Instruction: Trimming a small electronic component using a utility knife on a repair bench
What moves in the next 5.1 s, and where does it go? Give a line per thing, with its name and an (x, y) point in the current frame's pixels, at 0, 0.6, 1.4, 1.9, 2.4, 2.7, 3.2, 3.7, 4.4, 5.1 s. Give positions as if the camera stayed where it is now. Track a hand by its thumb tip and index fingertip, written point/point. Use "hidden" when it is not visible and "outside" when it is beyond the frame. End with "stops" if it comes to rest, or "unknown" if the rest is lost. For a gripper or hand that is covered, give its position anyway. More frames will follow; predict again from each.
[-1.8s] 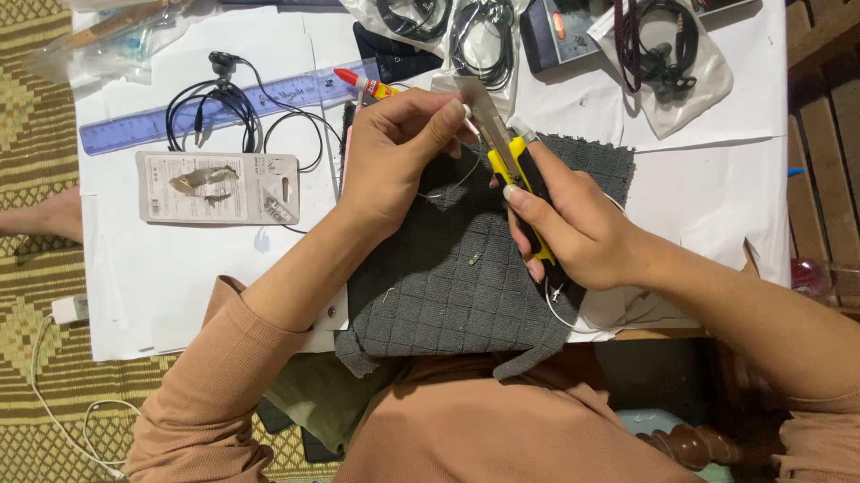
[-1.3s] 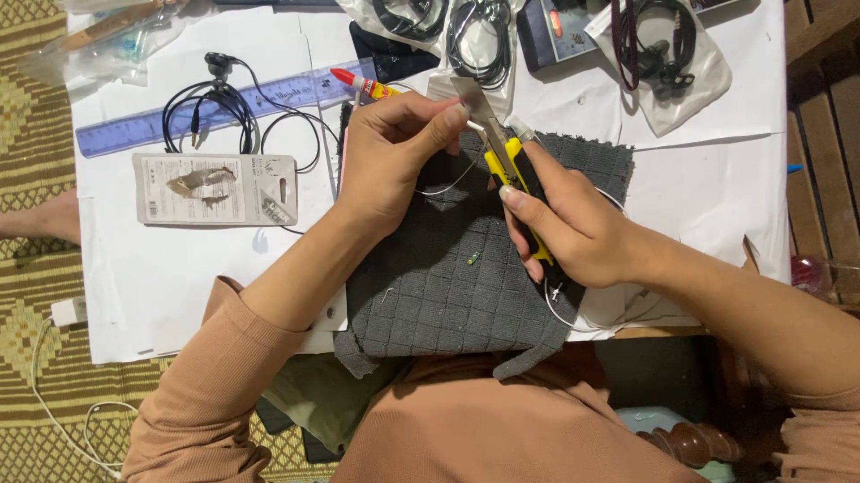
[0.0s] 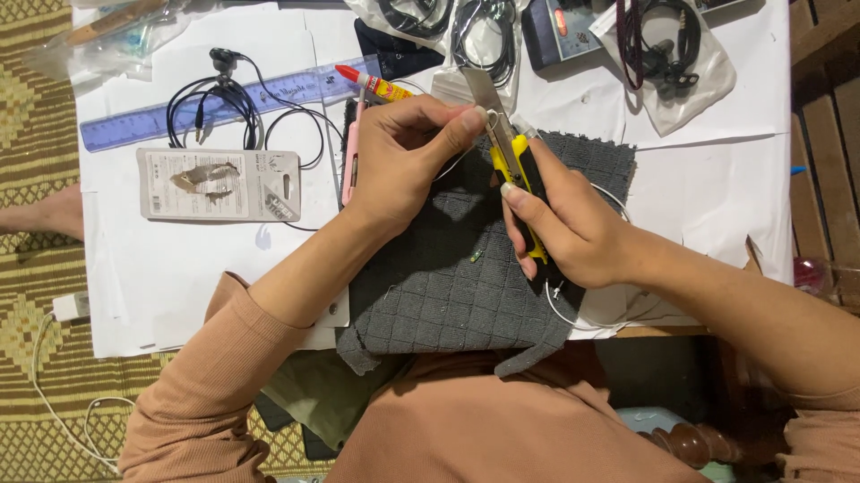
white wired earphone: (486, 118) (479, 109) (487, 117) (487, 116) (483, 111) (466, 93) (469, 91) (468, 88) stops
left hand: (475, 124)/(477, 130) (463, 109)/(462, 124) (483, 113)/(475, 130) (481, 115)/(475, 118) (478, 107)/(475, 108) (455, 98)/(452, 111) (455, 101)/(454, 120) (459, 99)/(462, 124) (455, 97)/(476, 116) (457, 93)/(476, 127)
right hand: (513, 192)/(485, 161) (509, 189)/(488, 176) (516, 176)/(494, 178) (520, 179)/(493, 172) (529, 171)/(498, 174) (514, 189)/(490, 152) (512, 191)/(492, 161) (507, 189)/(489, 174) (507, 188)/(486, 172) (511, 181)/(491, 173)

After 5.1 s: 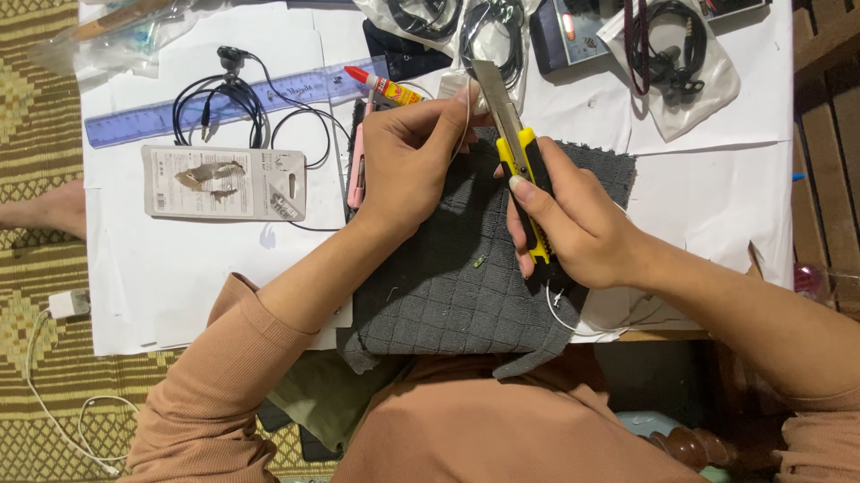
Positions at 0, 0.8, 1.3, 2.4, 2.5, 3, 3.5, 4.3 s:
yellow and black utility knife: (519, 160) (516, 162) (516, 163) (571, 111) (568, 104) (594, 89) (583, 91) (572, 111)
white wired earphone: (472, 93) (470, 94) (468, 93) (508, 129) (519, 134) (523, 136) (525, 159) (525, 160)
left hand: (467, 97)/(483, 132) (465, 97)/(482, 131) (463, 101)/(479, 127) (491, 131)/(507, 123) (502, 137)/(514, 128) (502, 138)/(521, 118) (528, 193)/(542, 135) (520, 178)/(519, 158)
right hand: (518, 185)/(498, 177) (514, 187)/(495, 179) (514, 189)/(492, 178) (533, 158)/(524, 136) (534, 154)/(523, 137) (539, 146)/(542, 134) (533, 163)/(543, 139) (542, 169)/(536, 158)

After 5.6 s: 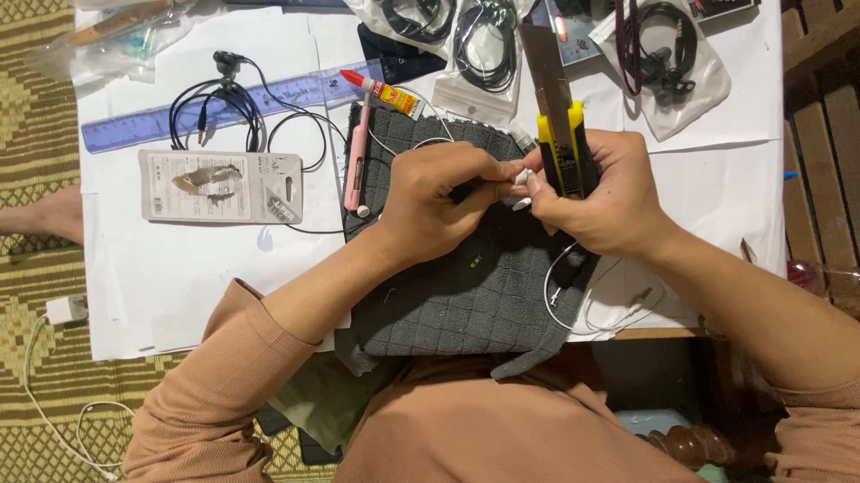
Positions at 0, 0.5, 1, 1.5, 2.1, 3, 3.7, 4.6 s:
yellow and black utility knife: (560, 134) (543, 148) (527, 163) stops
white wired earphone: (525, 177) (484, 124) (480, 120) (479, 120) (475, 124) stops
left hand: (518, 182)/(509, 181) (495, 133)/(486, 108) (484, 138)/(480, 111) (487, 136)/(478, 122) (479, 135)/(473, 135) (486, 138)/(475, 140) (477, 127)/(471, 130) (478, 142)/(480, 131)
right hand: (533, 181)/(530, 169) (541, 161)/(522, 184) (525, 184)/(516, 201) (525, 181)/(515, 202) (520, 188)/(515, 203) (525, 180)/(525, 215) (523, 175)/(527, 211) (526, 182)/(518, 205)

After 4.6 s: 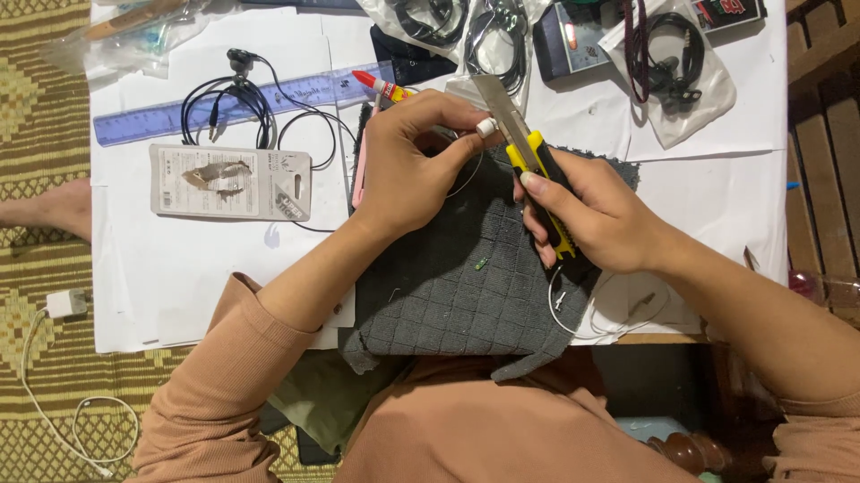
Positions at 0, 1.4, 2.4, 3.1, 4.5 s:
left hand: (485, 140)/(488, 130) (491, 132)/(495, 129) (477, 105)/(500, 128) (490, 127)/(494, 146) (489, 114)/(507, 113)
right hand: (532, 181)/(524, 204) (534, 178)/(533, 216) (530, 174)/(529, 210) (538, 175)/(540, 219) (531, 192)/(527, 214)

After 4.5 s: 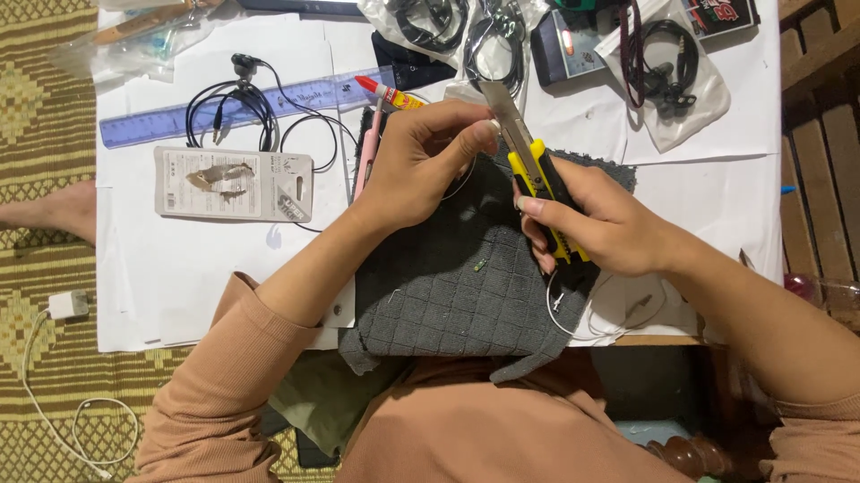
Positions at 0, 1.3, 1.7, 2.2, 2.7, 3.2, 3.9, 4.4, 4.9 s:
yellow and black utility knife: (533, 172) (531, 172) (531, 169) (544, 157) (568, 129) (573, 114) (574, 115) (545, 161) (529, 174)
white wired earphone: (493, 126) (486, 119) (486, 120) (490, 122) (514, 162) (528, 157) (521, 153) (495, 121) (492, 117)
left hand: (488, 120)/(506, 119) (487, 132)/(493, 109) (491, 144)/(497, 107) (494, 147)/(501, 111) (511, 176)/(523, 147) (528, 184)/(516, 131) (513, 155)/(511, 147) (490, 135)/(508, 157) (488, 131)/(506, 158)
right hand: (529, 197)/(526, 218) (528, 200)/(521, 207) (529, 195)/(522, 203) (537, 187)/(526, 192) (534, 181)/(532, 165) (531, 163)/(533, 154) (534, 151)/(533, 156) (547, 182)/(511, 196) (535, 194)/(506, 214)

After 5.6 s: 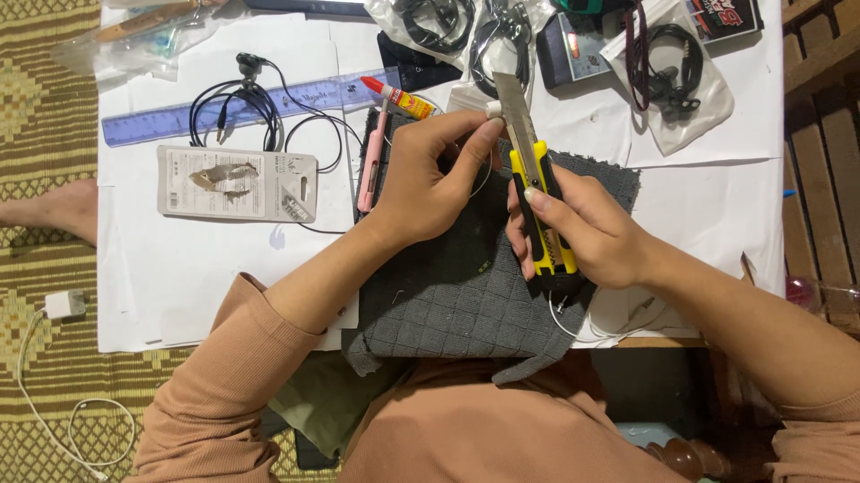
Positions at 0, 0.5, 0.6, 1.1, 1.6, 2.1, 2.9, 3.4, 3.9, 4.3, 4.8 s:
left hand: (493, 124)/(507, 150) (491, 123)/(502, 149) (491, 122)/(501, 153) (485, 117)/(497, 146) (483, 118)/(495, 107) (487, 114)/(490, 105) (485, 109)/(491, 96) (473, 106)/(488, 115) (472, 108)/(490, 93) (476, 111)/(491, 97) (476, 110)/(487, 103)
right hand: (538, 191)/(510, 213) (536, 189)/(512, 213) (537, 190)/(513, 213) (531, 199)/(517, 217) (530, 199)/(516, 215) (528, 190)/(516, 221) (527, 187)/(516, 218) (521, 198)/(507, 212) stops

